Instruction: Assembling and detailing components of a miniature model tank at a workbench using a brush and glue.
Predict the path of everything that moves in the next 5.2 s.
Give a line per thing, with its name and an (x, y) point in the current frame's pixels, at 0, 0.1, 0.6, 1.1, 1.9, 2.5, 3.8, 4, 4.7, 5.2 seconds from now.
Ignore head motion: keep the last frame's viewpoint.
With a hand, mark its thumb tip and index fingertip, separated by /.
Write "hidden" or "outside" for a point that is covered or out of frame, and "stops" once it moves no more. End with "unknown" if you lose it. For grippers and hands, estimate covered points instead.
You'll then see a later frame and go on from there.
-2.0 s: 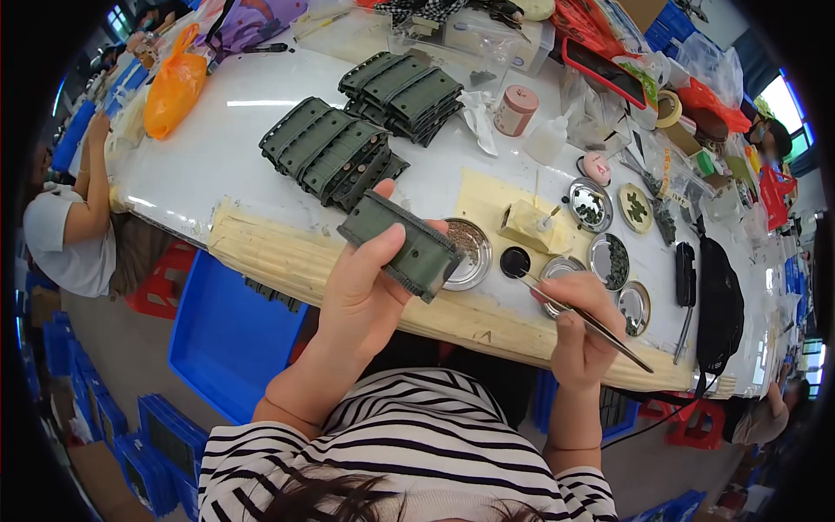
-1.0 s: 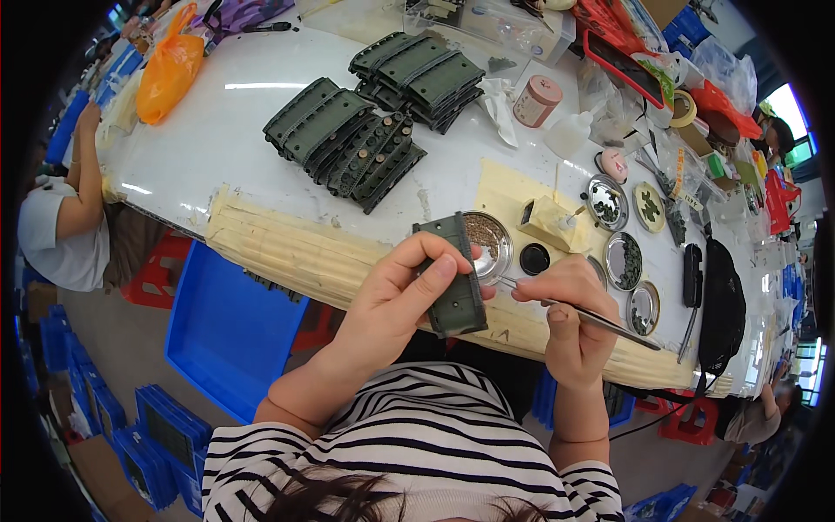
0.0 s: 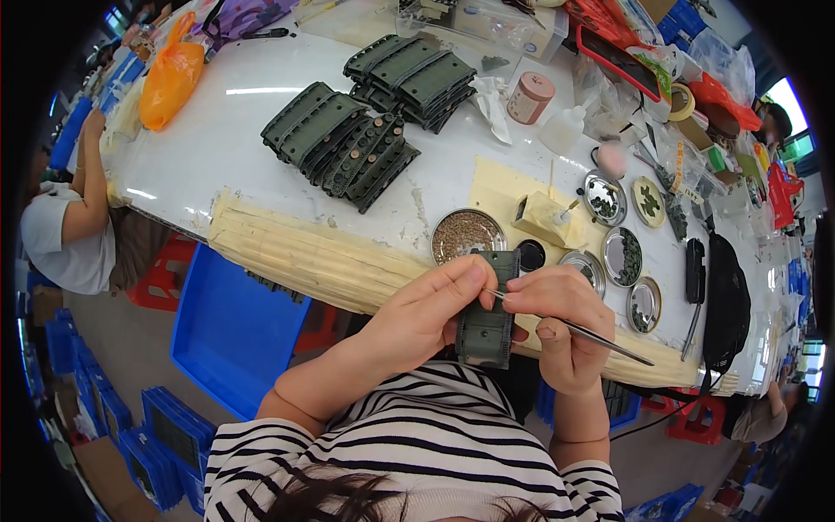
dark green model tank hull: (488, 309) (488, 308) (488, 305) (462, 268) (429, 259) (453, 261) (449, 256) (455, 257) (482, 244) (484, 236)
metal tweezers: (574, 328) (574, 328) (572, 329) (616, 297) (607, 305) (573, 351) (564, 350) (569, 353) (590, 394) (589, 383)
left hand: (472, 260)/(483, 297) (472, 260)/(485, 296) (472, 257)/(486, 292) (467, 276)/(463, 208) (427, 251)/(435, 213) (451, 253)/(459, 220) (449, 251)/(452, 217) (450, 245)/(460, 213) (431, 198)/(486, 228) (431, 195)/(491, 231)
right hand: (520, 325)/(515, 298) (519, 324)/(516, 298) (517, 328)/(511, 297) (596, 275)/(569, 270) (581, 279)/(566, 277) (534, 338)/(518, 323) (523, 337)/(515, 313) (535, 359)/(521, 324) (543, 399)/(555, 350) (569, 405)/(558, 335)

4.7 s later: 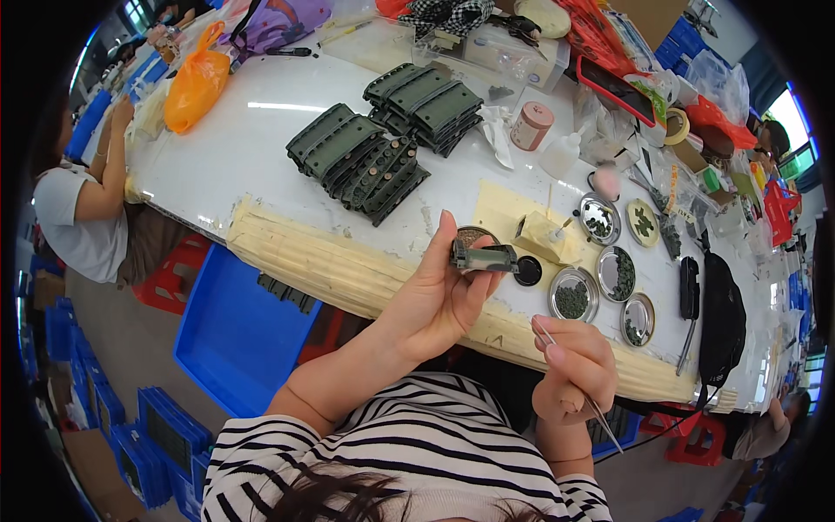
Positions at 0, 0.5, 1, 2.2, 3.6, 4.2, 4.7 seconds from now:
dark green model tank hull: (484, 257) (486, 250) (495, 275) (491, 279) (497, 247) (500, 253) (505, 271)
metal tweezers: (581, 388) (578, 376) (583, 340) (530, 392) (566, 385) (566, 376) (540, 371)
left hand: (440, 214)/(488, 242) (440, 212)/(492, 245) (441, 237)/(507, 263) (437, 237)/(488, 236) (450, 213)/(502, 241) (449, 213)/(505, 245) (444, 227)/(499, 248)
right hand: (537, 393)/(547, 348) (560, 395)/(550, 333) (537, 334)/(574, 297) (488, 360)/(503, 336) (519, 354)/(553, 345) (521, 337)/(551, 332) (521, 336)/(522, 316)

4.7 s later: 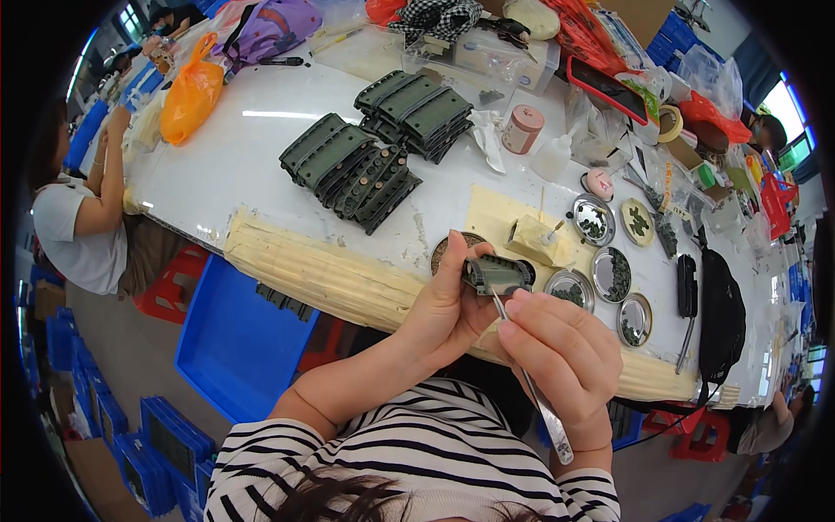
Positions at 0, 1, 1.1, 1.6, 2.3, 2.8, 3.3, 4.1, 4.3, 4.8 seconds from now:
dark green model tank hull: (497, 275) (492, 280) (492, 281) (485, 281) (483, 285) (479, 247) (482, 246) (476, 276) stops
metal tweezers: (531, 375) (522, 368) (525, 379) (544, 384) (540, 388) (589, 369) (587, 350) (554, 378) stops
left hand: (435, 233)/(491, 253) (444, 240)/(488, 253) (439, 240)/(488, 253) (420, 236)/(486, 244) (416, 237)/(482, 248) (425, 219)/(488, 242) (428, 217)/(489, 238) (456, 272)/(472, 200) (455, 271)/(473, 201) (456, 264)/(474, 208)
right hand: (513, 340)/(511, 321) (506, 351)/(504, 326) (502, 353)/(505, 331) (503, 356)/(527, 341) (507, 352)/(521, 343) (535, 332)/(566, 321) (535, 322)/(564, 298) (526, 382)/(534, 343) (525, 385)/(531, 345) (510, 376)/(529, 341)

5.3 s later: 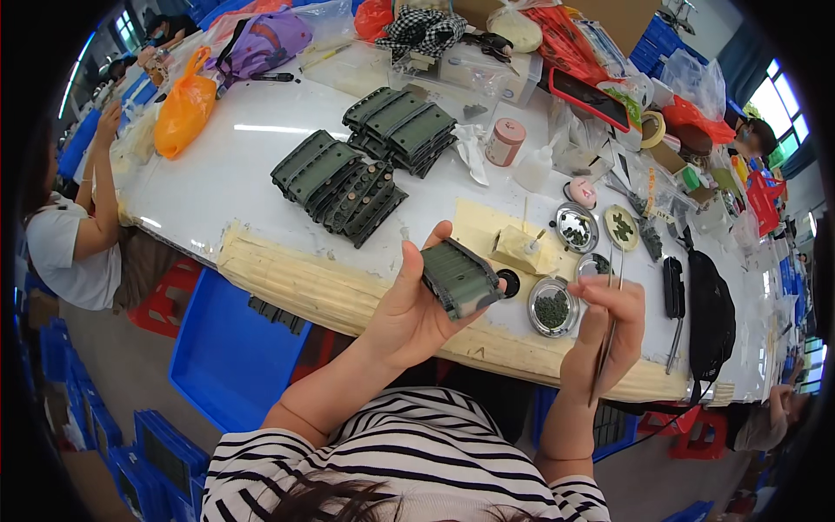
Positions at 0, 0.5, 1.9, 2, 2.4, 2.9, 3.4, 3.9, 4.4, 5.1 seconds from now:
dark green model tank hull: (461, 278) (467, 267) (480, 273) (479, 272) (478, 270) (458, 263) (438, 292) (460, 285) (466, 276) (481, 338)
metal tweezers: (607, 329) (570, 265) (582, 307) (581, 308) (617, 309) (584, 284) (564, 275) (578, 281) (586, 307) (583, 372)
thin wooden glue applicator stick: (539, 235) (541, 236) (542, 275) (541, 274) (565, 270) (557, 243) (544, 238) stops
left hand: (393, 239)/(451, 222) (404, 246)/(464, 252) (431, 256)/(477, 258) (430, 255)/(475, 257) (429, 255)/(472, 256) (404, 250)/(453, 246) (377, 283)/(414, 270) (414, 268)/(448, 271) (421, 262)/(458, 254) (476, 365)/(496, 320)
right hand: (590, 297)/(586, 287) (544, 239)/(553, 229) (537, 280)/(556, 265) (538, 281)/(557, 264) (596, 275)/(596, 268) (569, 246)/(577, 242) (545, 247)/(554, 233) (550, 252)/(566, 231) (553, 276)/(571, 265) (532, 370)/(563, 361)

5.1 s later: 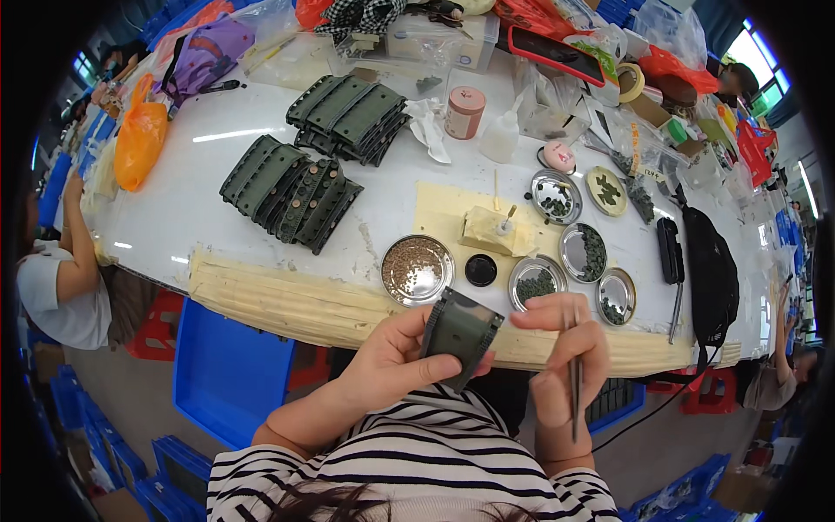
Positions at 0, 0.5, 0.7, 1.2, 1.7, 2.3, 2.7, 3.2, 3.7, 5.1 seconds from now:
dark green model tank hull: (458, 337) (441, 325) (436, 327) (430, 326) (431, 321) (452, 307) (444, 304) (440, 309) (443, 317) (442, 328)
metal tweezers: (574, 368) (609, 288) (625, 291) (628, 279) (627, 249) (544, 375) (547, 348) (560, 359) (521, 376) (540, 383)
left hand: (454, 368)/(473, 315) (440, 334)/(451, 289) (435, 335)/(448, 290) (433, 323)/(435, 261) (431, 322)/(448, 333) (458, 313)/(468, 327) (447, 304)/(471, 315) (450, 310)/(440, 244) (452, 328)/(453, 293) (447, 336)/(458, 305)
right hand: (517, 369)/(551, 358) (595, 267)/(603, 262) (618, 255)/(613, 249) (598, 277)/(596, 264) (595, 261)/(592, 255) (485, 371)/(486, 333) (513, 344)/(501, 318) (521, 357)/(520, 323) (477, 361)/(485, 327) (489, 372)/(500, 339)

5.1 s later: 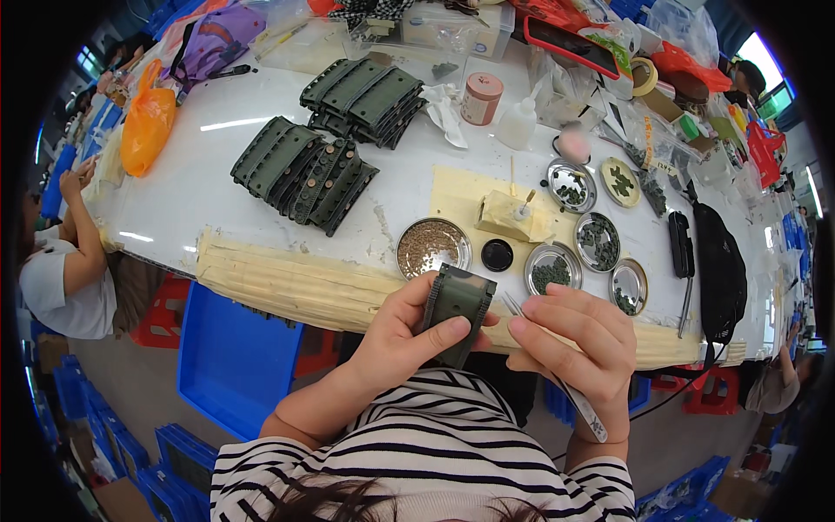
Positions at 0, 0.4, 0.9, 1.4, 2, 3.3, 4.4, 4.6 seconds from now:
dark green model tank hull: (455, 313) (458, 317) (462, 316) (460, 314) (456, 315) (472, 308) (459, 289) (457, 289)
metal tweezers: (556, 369) (549, 365) (570, 369) (648, 299) (656, 289) (643, 341) (575, 322) (575, 324)
left hand: (461, 322)/(472, 290) (464, 324)/(475, 293) (469, 326)/(480, 294) (464, 313)/(460, 256) (462, 322)/(475, 326) (483, 313)/(499, 319) (474, 295)/(489, 298) (472, 292)/(490, 296)
right hand: (505, 357)/(517, 323) (500, 352)/(508, 320) (525, 350)/(539, 320) (626, 292)/(628, 284) (633, 282)/(632, 277) (593, 326)/(606, 297) (570, 317)/(524, 302) (561, 319)/(524, 302)

